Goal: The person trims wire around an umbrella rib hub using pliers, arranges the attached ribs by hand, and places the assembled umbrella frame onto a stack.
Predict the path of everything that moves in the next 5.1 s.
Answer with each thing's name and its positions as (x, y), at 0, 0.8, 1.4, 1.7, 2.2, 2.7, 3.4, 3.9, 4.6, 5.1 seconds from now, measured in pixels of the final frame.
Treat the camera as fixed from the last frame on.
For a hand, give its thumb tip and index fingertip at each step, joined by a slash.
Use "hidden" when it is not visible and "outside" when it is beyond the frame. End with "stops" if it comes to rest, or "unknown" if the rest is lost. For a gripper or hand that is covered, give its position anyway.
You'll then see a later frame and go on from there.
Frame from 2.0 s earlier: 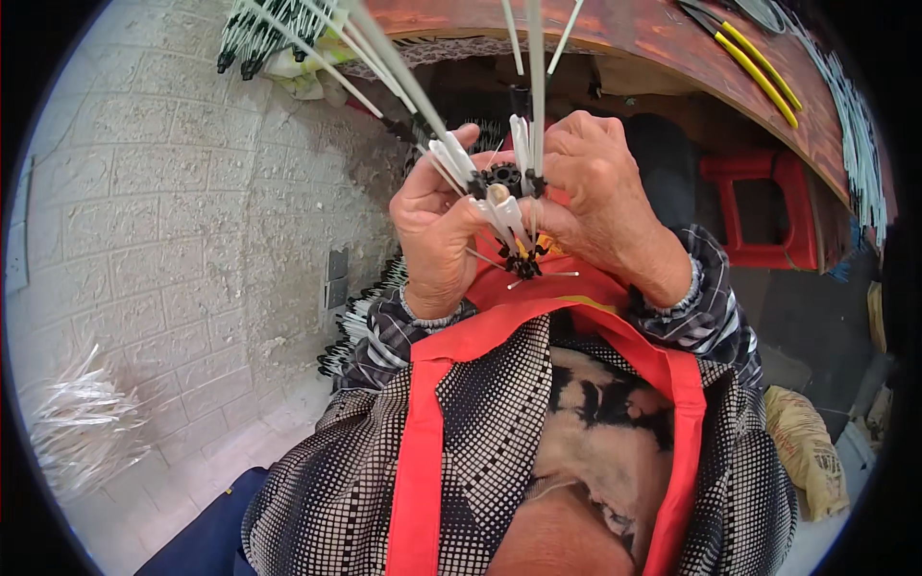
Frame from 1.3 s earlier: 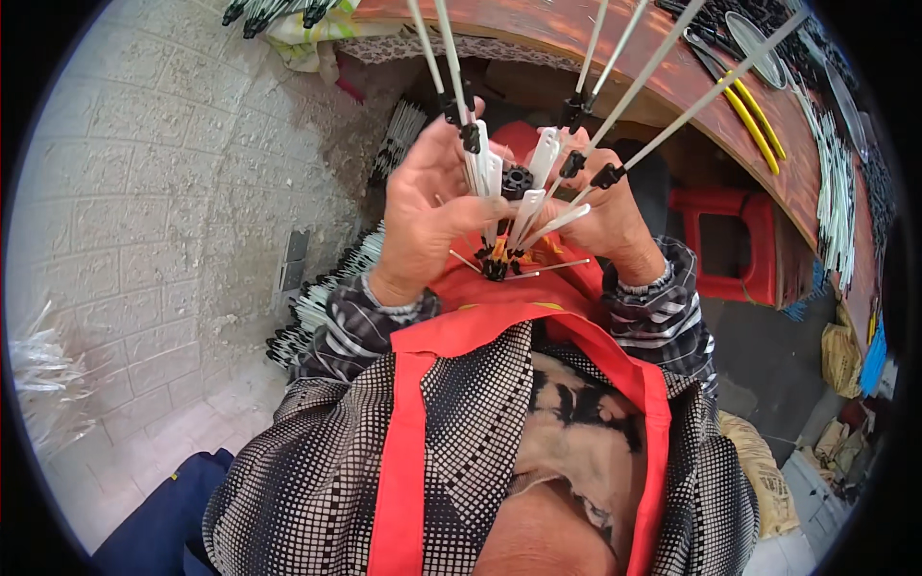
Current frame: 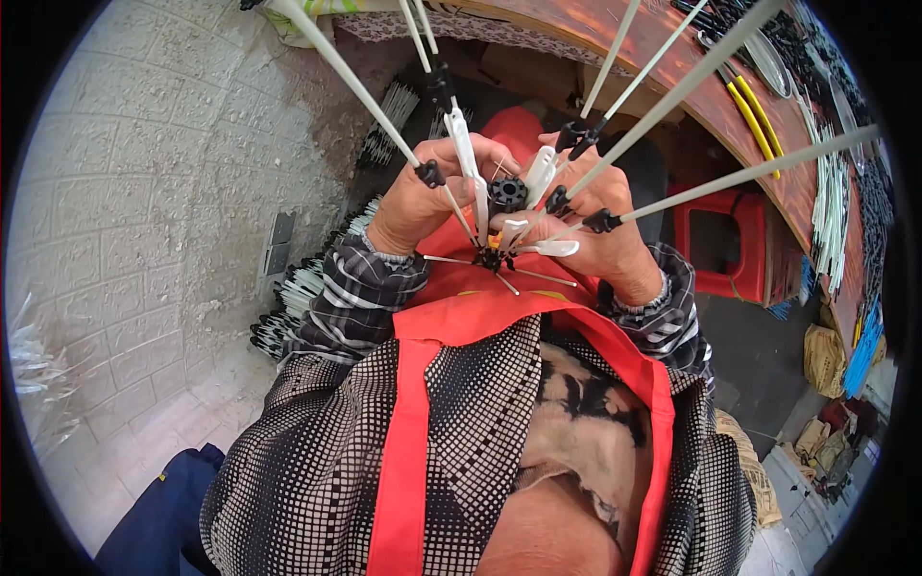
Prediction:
white umbrella rib frame with black hub: (507, 194) (500, 192) (504, 200) (502, 201) (509, 194) (509, 197) (509, 194) (512, 189) (508, 179) (505, 157)
left hand: (482, 200)/(507, 163) (487, 216)/(498, 170) (491, 229)/(497, 190) (491, 223)/(492, 185) (499, 206)/(498, 182) (484, 195)/(491, 176) (491, 193)/(491, 181) (484, 192)/(499, 167) (442, 295)/(490, 151) (498, 204)/(500, 137)
right hand: (519, 225)/(530, 200) (510, 224)/(533, 201) (516, 230)/(532, 209) (516, 231)/(534, 211) (508, 229)/(524, 204) (508, 228)/(523, 187) (517, 223)/(541, 204) (526, 224)/(545, 200) (524, 203)/(548, 193) (520, 189)/(544, 187)

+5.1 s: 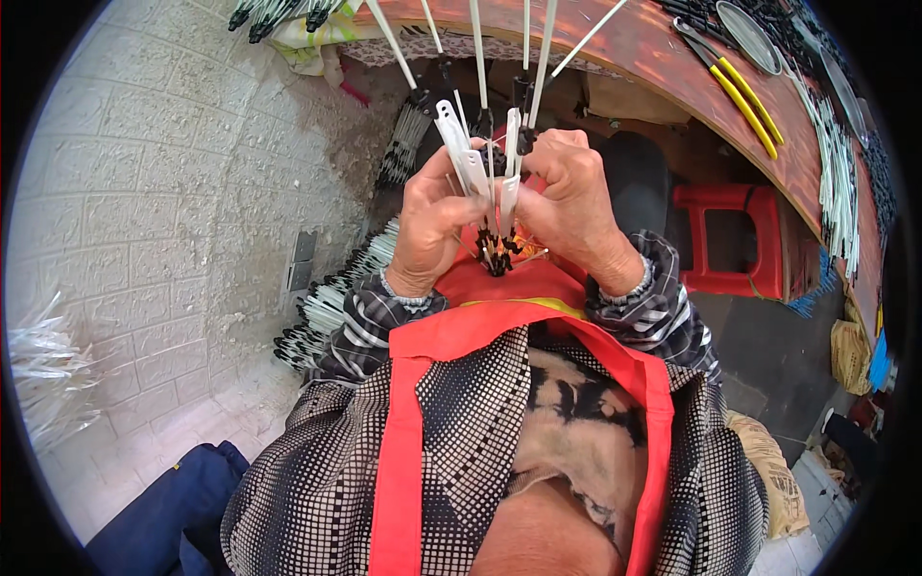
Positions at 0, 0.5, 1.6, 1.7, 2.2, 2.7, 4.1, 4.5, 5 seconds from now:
white umbrella rib frame with black hub: (487, 161) (457, 156) (433, 161) (433, 161) (435, 162) (445, 158) (326, 60) (348, 116) (389, 76)
yellow-handled pliers: (735, 86) (735, 86) (735, 86) (735, 86) (735, 86) (735, 86) (735, 86) (706, 62) (564, 82)
left hand: (482, 204)/(483, 145) (465, 164)/(474, 145) (408, 148)/(464, 142) (409, 144)/(465, 135) (425, 151)/(468, 131) (440, 156)/(488, 134) (305, 54)/(353, 4) (340, 103)/(414, 61) (376, 63)/(453, 38)
right hand: (503, 189)/(526, 186) (480, 188)/(505, 181) (484, 144)/(482, 174) (486, 143)/(479, 171) (488, 150)/(477, 173) (495, 159)/(489, 149) (519, 255)/(510, 275) (706, 86)/(715, 73) (584, 126)/(559, 94)

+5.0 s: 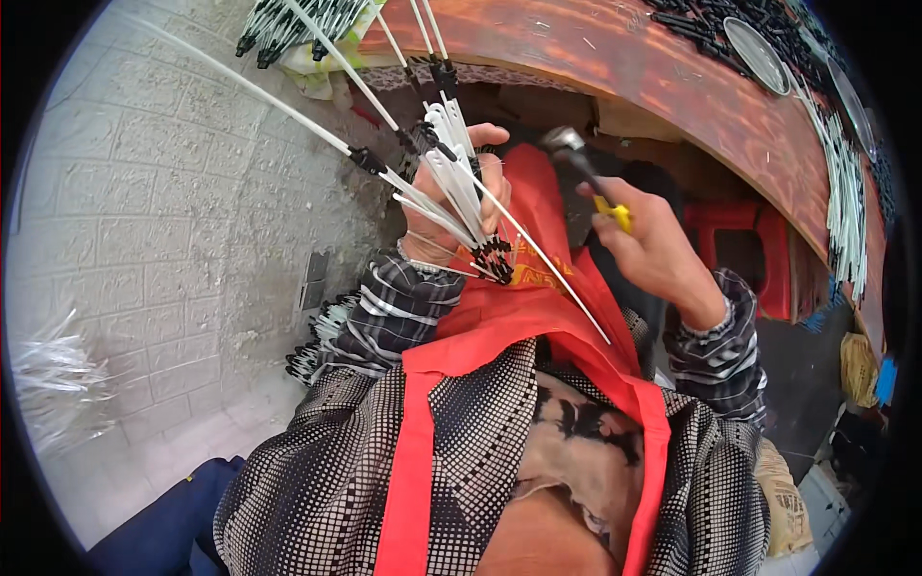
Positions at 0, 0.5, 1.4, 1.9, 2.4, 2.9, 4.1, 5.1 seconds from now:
white umbrella rib frame with black hub: (444, 173) (445, 191) (459, 218) (474, 236) (473, 239) (473, 230) (493, 245) (471, 242)
yellow-handled pliers: (596, 190) (566, 206) (590, 212) (583, 252) (588, 247) (590, 244) (586, 290) (562, 266)
left hand: (434, 160)/(507, 135) (445, 192)/(504, 152) (439, 225)/(513, 180) (463, 248)/(523, 202) (456, 233)/(523, 187) (468, 236)/(518, 191) (489, 267)/(536, 237) (444, 245)/(506, 206)
right hand: (604, 231)/(588, 193) (589, 225)/(561, 156) (610, 204)/(580, 161) (597, 305)/(563, 253) (600, 268)/(591, 204) (591, 249)/(602, 197) (599, 314)/(584, 288) (570, 272)/(585, 262)

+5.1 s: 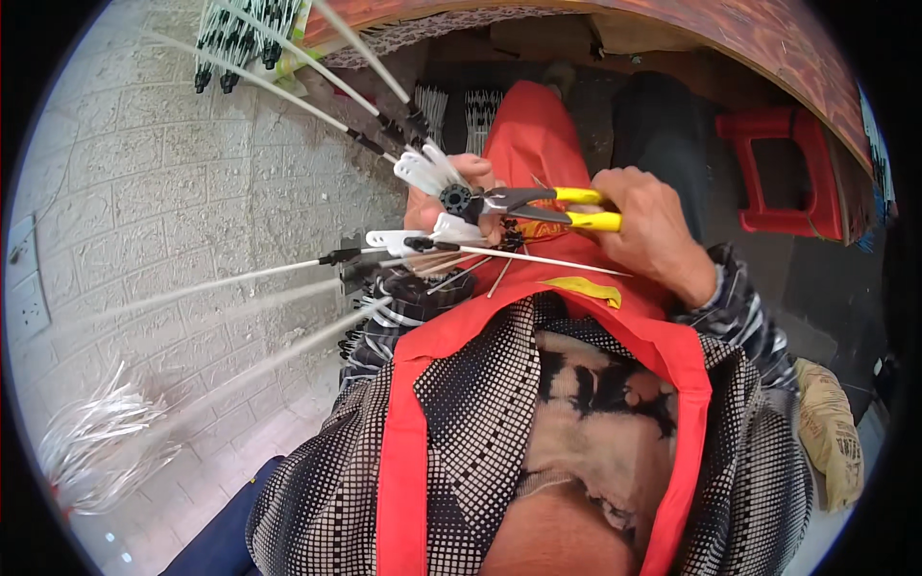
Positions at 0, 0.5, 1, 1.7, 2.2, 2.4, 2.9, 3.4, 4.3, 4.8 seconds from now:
white umbrella rib frame with black hub: (449, 204) (445, 205) (460, 217) (451, 218) (461, 225) (463, 227) (461, 224) (454, 191) (465, 229) (452, 209)
yellow-handled pliers: (565, 207) (564, 196) (587, 161) (572, 170) (583, 191) (589, 192) (585, 202) (576, 171) (593, 201) (589, 178)
left hand: (413, 216)/(486, 155) (424, 217)/(488, 161) (449, 242)/(507, 167) (425, 196)/(498, 195) (441, 246)/(497, 170) (445, 259)/(503, 180) (447, 244)/(493, 166) (422, 203)/(482, 138) (441, 229)/(517, 194) (423, 228)/(506, 160)
right hand: (590, 212)/(605, 197) (589, 200)/(607, 186) (637, 150)/(651, 123) (618, 156)/(637, 138) (643, 200)/(656, 176) (635, 226)/(658, 203) (624, 248)/(658, 235) (615, 201)/(644, 186) (628, 237)/(657, 216) (626, 204)/(655, 187)

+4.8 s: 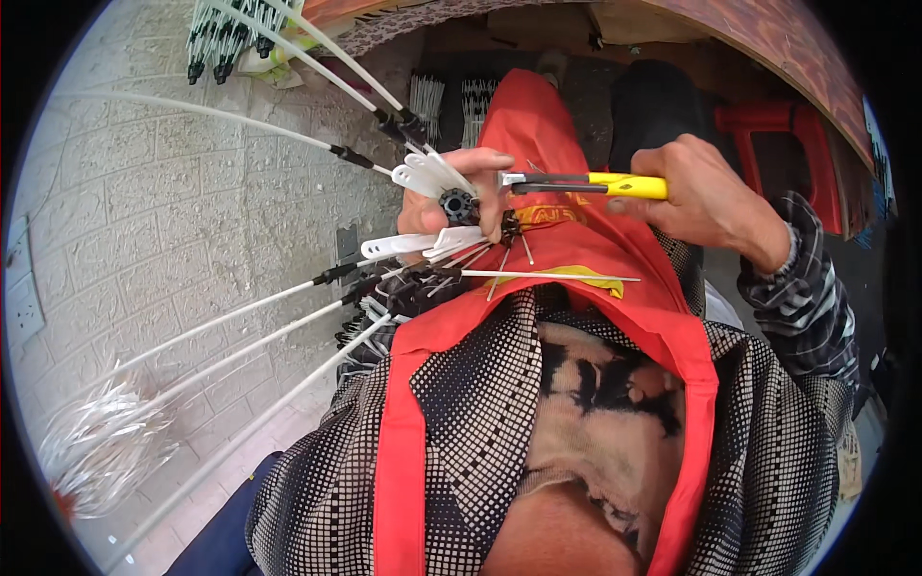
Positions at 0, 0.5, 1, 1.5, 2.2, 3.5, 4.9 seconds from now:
white umbrella rib frame with black hub: (451, 209) (468, 218) (447, 177) (449, 174) (358, 157) (471, 43) outside
yellow-handled pliers: (591, 183) (593, 169) (578, 152) (578, 148) (726, 4) (747, 7) (747, 7)
left hand: (421, 228)/(508, 161) (443, 236)/(522, 167) (410, 188)/(495, 137) (423, 182)/(500, 136) (337, 158)/(403, 94) (385, 37)/(451, 7) (602, 178)/(525, 5)
right hand: (626, 209)/(656, 193) (652, 160)/(670, 139) (638, 139)/(661, 128) (635, 137)/(660, 126) (743, 44)/(778, 42) (525, 164)/(527, 115) (676, 48)/(702, 15)

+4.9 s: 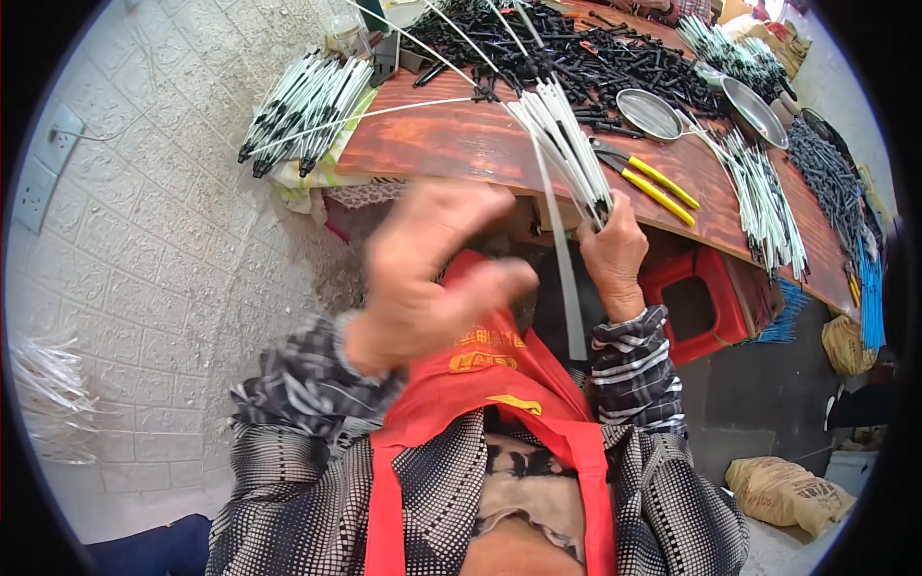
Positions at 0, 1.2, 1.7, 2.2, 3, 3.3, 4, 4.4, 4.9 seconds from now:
white umbrella rib frame with black hub: (562, 144) (536, 182) (542, 188) (538, 220) (433, 208) (429, 219) (412, 191) (297, 70) (305, 92)
left hand: (524, 284)/(499, 199) (394, 148)/(411, 120) (433, 154)/(377, 84) (416, 151)/(426, 141) (471, 250)/(475, 229) (450, 256)/(448, 223) (442, 238)/(435, 213) (309, 98)/(289, 80) (334, 94)/(300, 91)
right hand: (589, 222)/(609, 193) (551, 261)/(566, 228) (538, 288)/(545, 252) (565, 328)/(553, 288) (465, 285)/(487, 241) (498, 303)/(494, 246) (441, 280)/(447, 234) (516, 182)/(519, 167) (524, 178)/(524, 170)

